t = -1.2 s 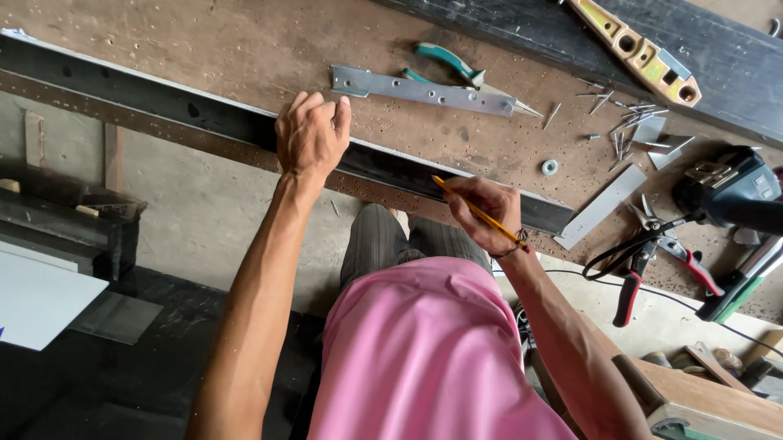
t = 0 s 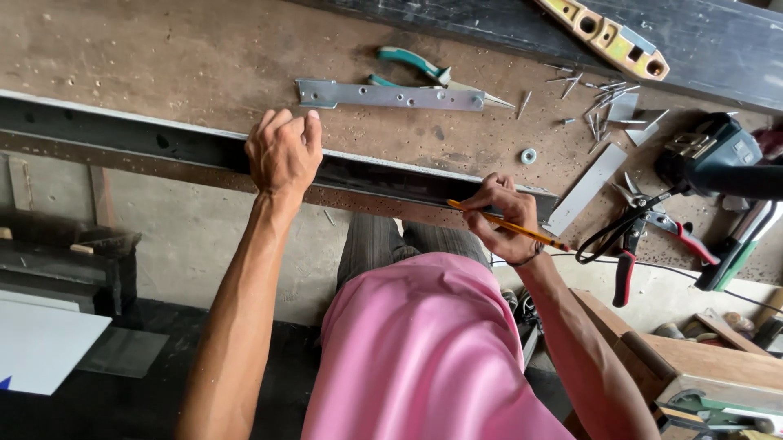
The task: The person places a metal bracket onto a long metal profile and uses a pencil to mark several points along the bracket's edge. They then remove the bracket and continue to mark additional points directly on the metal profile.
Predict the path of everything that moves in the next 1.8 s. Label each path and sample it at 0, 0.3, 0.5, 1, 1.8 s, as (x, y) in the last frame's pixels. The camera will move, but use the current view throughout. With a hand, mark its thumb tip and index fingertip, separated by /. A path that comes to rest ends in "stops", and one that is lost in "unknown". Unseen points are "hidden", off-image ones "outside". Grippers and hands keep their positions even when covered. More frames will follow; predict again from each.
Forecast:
yellow pencil: (508, 225) (500, 224) (499, 224) (541, 211) (524, 191)
right hand: (464, 210)/(464, 211) (457, 213)/(457, 212) (456, 211)/(454, 212) (508, 176)/(499, 172) (513, 161)/(517, 149)

